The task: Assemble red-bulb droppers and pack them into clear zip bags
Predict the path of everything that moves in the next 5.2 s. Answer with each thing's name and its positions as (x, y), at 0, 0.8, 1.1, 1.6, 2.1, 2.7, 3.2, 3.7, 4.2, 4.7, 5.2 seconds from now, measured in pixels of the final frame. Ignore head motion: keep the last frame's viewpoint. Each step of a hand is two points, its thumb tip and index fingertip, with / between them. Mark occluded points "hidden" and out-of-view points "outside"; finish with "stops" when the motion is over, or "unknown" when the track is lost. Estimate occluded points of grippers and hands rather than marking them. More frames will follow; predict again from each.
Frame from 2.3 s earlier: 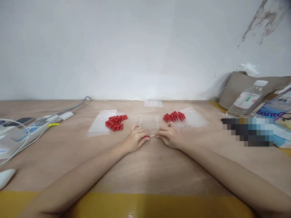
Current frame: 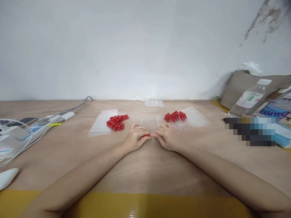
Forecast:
red rubber bulb: (146, 136) (176, 112) (182, 114) hidden hidden hidden hidden hidden hidden hidden hidden
clear glass dropper tube: (155, 136) (180, 118) (186, 121) hidden hidden hidden hidden hidden hidden hidden hidden
red rubber bulb: hidden hidden hidden hidden (120, 126) (140, 123) (145, 127) (150, 131) (150, 131) (150, 135) (149, 136)
clear glass dropper tube: hidden hidden hidden hidden hidden (162, 120) (158, 130) (157, 130) (157, 131) (157, 135) (156, 136)
left hand: (151, 137)/(150, 137) (141, 132)/(138, 123) (141, 132)/(139, 124) (142, 133)/(137, 123) (127, 132)/(124, 125) (138, 125)/(138, 125) (153, 135)/(154, 133) (151, 132)/(153, 131) (151, 132)/(153, 132) (153, 137)/(153, 135) (151, 138)/(153, 135)
right hand: (155, 135)/(157, 140) (181, 116)/(179, 114) (184, 118)/(183, 118) (165, 120)/(167, 124) (161, 119)/(163, 121) (163, 119)/(162, 120) (163, 132)/(160, 132) (161, 133)/(158, 134) (161, 133)/(156, 133) (161, 135)/(157, 136) (159, 137)/(156, 136)

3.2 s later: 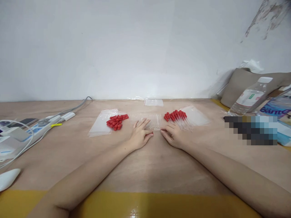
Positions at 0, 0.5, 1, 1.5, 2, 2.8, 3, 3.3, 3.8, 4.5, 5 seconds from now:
red rubber bulb: (145, 127) (150, 130) (150, 131) (150, 135) (149, 136) (150, 137) (149, 135) (164, 113) (176, 111) hidden hidden
clear glass dropper tube: (158, 130) (157, 130) (157, 131) (157, 134) (156, 136) (157, 137) (156, 136) (169, 119) hidden hidden hidden
pile of red rubber bulbs: (116, 122) (116, 122) (116, 122) (116, 122) (116, 122) (116, 122) (116, 122) (116, 122) (116, 122) (120, 119) (131, 119)
clear zip bag: hidden hidden hidden hidden hidden hidden hidden hidden hidden (114, 125) (125, 125)
left hand: (153, 135)/(154, 132) (151, 132)/(153, 131) (151, 132)/(153, 132) (153, 136)/(153, 135) (151, 138)/(153, 135) (153, 138)/(152, 138) (152, 137)/(152, 135) (143, 132)/(141, 126) (142, 131)/(139, 126) (126, 118)/(121, 115) (135, 120)/(131, 117)
right hand: (163, 132)/(160, 131) (161, 132)/(158, 133) (161, 133)/(156, 132) (161, 134)/(157, 135) (159, 136)/(156, 136) (156, 136)/(157, 138) (156, 136)/(157, 137) (170, 120)/(168, 122) (172, 117)/(174, 118) (160, 120)/(161, 120) (163, 121)/(164, 120)

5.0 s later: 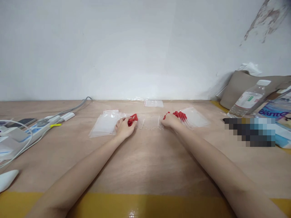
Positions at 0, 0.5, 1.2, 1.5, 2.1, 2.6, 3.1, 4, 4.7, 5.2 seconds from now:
pile of red rubber bulbs: (131, 120) (130, 125) (126, 124) stops
clear zip bag: (126, 125) (125, 129) (121, 130) stops
red rubber bulb: hidden hidden (144, 128) (143, 130) (143, 129) (139, 124) (146, 130) (150, 136) stops
clear glass dropper tube: hidden hidden (158, 127) (156, 130) (155, 131) (156, 131) (156, 130) (156, 134) (157, 136) (157, 137)
left hand: (136, 121)/(132, 118) (136, 115)/(131, 115) (145, 128)/(145, 127) (144, 130)/(147, 127) (142, 129)/(145, 126) (143, 126)/(141, 125) (149, 132)/(146, 127) (152, 136)/(153, 138) (152, 138)/(151, 138) (153, 139)/(153, 139)
right hand: (163, 122)/(164, 121) (163, 118)/(164, 120) (163, 130)/(160, 130) (161, 133)/(158, 133) (161, 133)/(159, 133) (161, 132)/(159, 133) (161, 133)/(159, 132) (162, 134)/(158, 135) (159, 135)/(158, 137) (158, 136)/(160, 141)

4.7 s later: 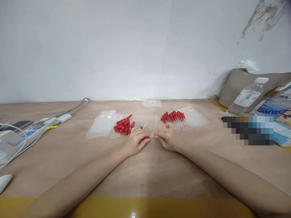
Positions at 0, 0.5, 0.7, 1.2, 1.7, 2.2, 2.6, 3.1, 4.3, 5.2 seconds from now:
red rubber bulb: (146, 138) (146, 139) (146, 138) (147, 138) (146, 134) (173, 112) (173, 112) (173, 112) hidden hidden
clear glass dropper tube: (154, 137) (154, 138) (154, 138) (153, 138) (156, 137) (176, 119) hidden hidden hidden hidden
red rubber bulb: (141, 128) (141, 128) (141, 128) (141, 128) (141, 128) (141, 128) (141, 127) (136, 124) (142, 132) (145, 137)
clear glass dropper tube: hidden hidden hidden hidden hidden hidden (145, 125) (142, 129) (154, 131) (153, 136)
left hand: (150, 139)/(149, 139) (150, 140)/(150, 140) (150, 140)/(150, 139) (149, 139)/(149, 138) (146, 135)/(147, 130) (141, 130)/(140, 129) (139, 129)/(139, 130) (134, 126)/(136, 124) (145, 134)/(146, 132) (148, 139)/(149, 139)
right hand: (156, 136)/(155, 138) (156, 137)/(158, 142) (156, 136)/(157, 141) (155, 136)/(157, 141) (157, 135)/(157, 138) (172, 117)/(176, 122) (145, 125)/(152, 129) (141, 129)/(147, 129) (159, 134)/(156, 133) (158, 136)/(156, 137)

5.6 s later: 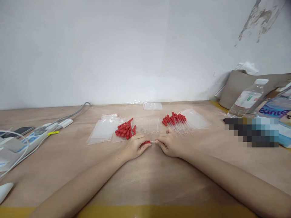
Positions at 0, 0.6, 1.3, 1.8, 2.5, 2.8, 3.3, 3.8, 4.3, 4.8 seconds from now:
red rubber bulb: (146, 142) (159, 120) (164, 120) hidden hidden hidden hidden hidden hidden hidden
clear glass dropper tube: (154, 142) (165, 126) hidden hidden hidden hidden hidden hidden hidden hidden
red rubber bulb: hidden hidden hidden hidden (146, 139) (146, 138) (148, 142) (147, 142) (149, 139) (173, 114)
clear glass dropper tube: hidden hidden hidden (158, 125) (156, 136) (154, 138) (155, 141) (154, 142) (157, 138) (178, 120)
left hand: (150, 144)/(151, 143) (140, 136)/(140, 129) (139, 135)/(133, 135) (138, 133)/(134, 134) (147, 140)/(149, 139) (148, 138)/(150, 137) (150, 143)/(152, 144) (150, 143)/(151, 142) (148, 141)/(146, 134) (137, 131)/(135, 129)
right hand: (157, 141)/(159, 146) (167, 128)/(168, 132) (162, 122)/(167, 126) (158, 123)/(159, 122) (160, 138)/(156, 137) (159, 140)/(155, 139) (159, 140)/(154, 140) (155, 141)/(157, 144) (158, 136)/(156, 139) (176, 119)/(176, 121)

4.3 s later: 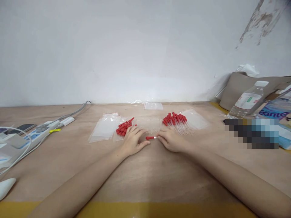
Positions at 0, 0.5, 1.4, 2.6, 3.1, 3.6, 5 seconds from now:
red rubber bulb: (150, 138) (174, 114) hidden hidden hidden hidden hidden
clear glass dropper tube: (158, 137) (179, 121) hidden hidden hidden hidden hidden
red rubber bulb: (135, 126) (135, 127) (147, 138) (146, 134) (147, 136) (147, 137) (148, 141)
clear glass dropper tube: hidden hidden (161, 128) (154, 133) (154, 135) (154, 136) (154, 140)
left hand: (149, 141)/(147, 133) (138, 130)/(136, 128) (146, 139)/(148, 136) (147, 135)/(149, 135) (148, 137)/(150, 136) (149, 137)/(150, 138) (150, 144)/(151, 143)
right hand: (159, 136)/(157, 138) (176, 119)/(176, 121) (163, 124)/(166, 128) (160, 136)/(156, 135) (160, 137)/(155, 135) (162, 137)/(156, 136) (160, 140)/(156, 140)

